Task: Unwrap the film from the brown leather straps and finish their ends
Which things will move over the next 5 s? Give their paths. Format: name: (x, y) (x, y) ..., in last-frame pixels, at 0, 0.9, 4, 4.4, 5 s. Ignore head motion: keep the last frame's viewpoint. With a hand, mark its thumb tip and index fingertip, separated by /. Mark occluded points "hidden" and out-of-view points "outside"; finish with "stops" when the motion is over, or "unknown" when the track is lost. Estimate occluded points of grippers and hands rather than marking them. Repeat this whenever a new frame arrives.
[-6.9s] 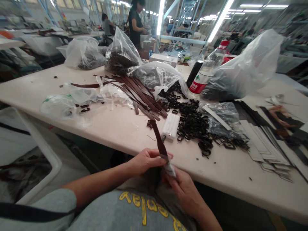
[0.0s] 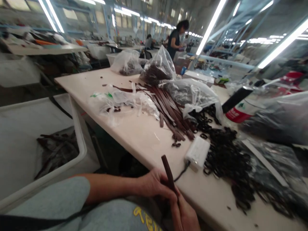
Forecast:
brown leather strap with clear film: (171, 183) (159, 163) hidden hidden hidden
clear plastic film sleeve: hidden hidden (142, 108) (138, 112) (133, 126)
clear plastic film sleeve: hidden hidden hidden (139, 105) (131, 113)
left hand: (179, 205)/(180, 199) (162, 170)/(166, 173) (142, 114)/(141, 116) (139, 123)/(137, 124) (139, 146)/(133, 147)
right hand: (171, 194)/(168, 183) (163, 185)/(163, 187) unknown

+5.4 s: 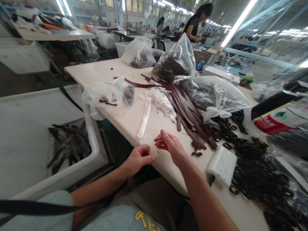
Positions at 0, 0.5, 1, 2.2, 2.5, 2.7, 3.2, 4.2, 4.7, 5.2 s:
brown leather strap: hidden hidden hidden hidden hidden hidden hidden (192, 122) (212, 187) outside
clear plastic film sleeve: (148, 141) (152, 149) (150, 149) (159, 153) (157, 157) (154, 149) (158, 144) (165, 137) (186, 127) (181, 168)
clear plastic film sleeve: (145, 121) (140, 123) (146, 130) (165, 145) (190, 129) (209, 137) (220, 143) stops
left hand: (158, 158)/(151, 159) (154, 154)/(150, 160) (151, 148)/(151, 155) (165, 155)/(164, 161) (162, 154)/(158, 160) (155, 145)/(149, 151) unknown
right hand: (157, 132)/(156, 140) (154, 136)/(152, 146) (160, 135)/(162, 147) (166, 141)/(167, 148) (211, 126)/(210, 132) (251, 125)/(246, 130) (285, 145)/(283, 149) (199, 125)/(195, 129) outside/(223, 229) unknown

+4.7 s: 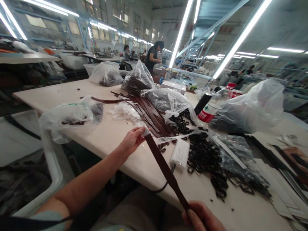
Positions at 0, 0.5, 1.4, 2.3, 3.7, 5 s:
brown leather strap: (166, 171) (164, 207) (139, 194) (130, 189) (124, 182) (159, 194)
clear plastic film sleeve: (143, 128) (141, 163) (119, 162) (109, 164) (122, 179) (164, 202)
left hand: (146, 128)/(146, 129) (145, 167)/(146, 166) (120, 158)/(121, 160) (115, 167)/(116, 169) (115, 166)/(121, 165) (141, 160)/(142, 157)

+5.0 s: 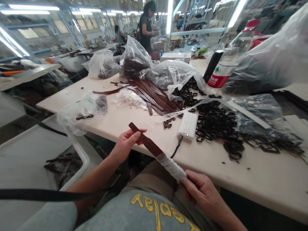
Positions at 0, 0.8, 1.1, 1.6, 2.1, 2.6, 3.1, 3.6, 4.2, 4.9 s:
brown leather strap: (165, 160) (177, 173) (176, 172) (173, 166) (177, 166) (192, 162) (188, 156) (184, 158) (184, 163) (174, 162)
clear plastic film sleeve: (172, 167) (200, 185) (215, 195) (212, 192) (219, 194) (220, 192) (220, 190) (221, 188) (219, 192) hidden
small brown leather loop: hidden hidden hidden hidden (166, 126) (165, 125) (175, 142) (175, 148) (176, 156) (170, 157)
left hand: (142, 134)/(145, 133) (168, 165)/(167, 165) (170, 164)/(163, 170) (172, 162)/(167, 167) (164, 127)/(167, 126) (164, 126)/(167, 127) (175, 147)/(171, 141) (176, 155)/(168, 150) (176, 159)/(175, 154) (170, 158)/(170, 155)
right hand: (179, 178)/(183, 191) (183, 175)/(184, 185) (173, 172)/(172, 168) (173, 167)/(170, 165) (177, 166)/(174, 167) (186, 158)/(183, 160) (182, 152)/(180, 154) (179, 155)/(177, 159) (176, 159)/(175, 162) (173, 163)/(175, 171)

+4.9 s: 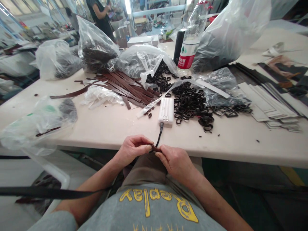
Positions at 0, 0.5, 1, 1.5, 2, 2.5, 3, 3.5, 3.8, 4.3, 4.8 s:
brown leather strap: (158, 151) (158, 153) (152, 152) (151, 151) (149, 149) (151, 149) (161, 148) (241, 142) (155, 133) (153, 140) (157, 141)
clear plastic film sleeve: hidden hidden hidden hidden hidden hidden (176, 151) (233, 146) (168, 154) (162, 148) (166, 149)
small brown leather loop: (153, 147) (148, 150) (156, 155) (149, 149) (156, 152) (155, 150) (155, 148) hidden hidden hidden hidden
left hand: (152, 148)/(152, 145) (148, 148)/(148, 144) (153, 157)/(154, 151) (148, 151)/(148, 146) (156, 158)/(155, 152) (157, 157)/(157, 151) (152, 152)/(152, 146) (149, 142)/(156, 138) (163, 150)/(174, 125) (165, 148)/(166, 141) (144, 124)/(147, 124)
right hand: (156, 151)/(160, 158) (157, 158)/(158, 157) (157, 159)/(159, 164) (159, 160)/(162, 165) (156, 157)/(158, 161) (158, 157)/(159, 157) (184, 156)/(169, 149) (240, 137)/(225, 140) (161, 141)/(159, 146) (160, 159)/(165, 160) (188, 166)/(190, 176)

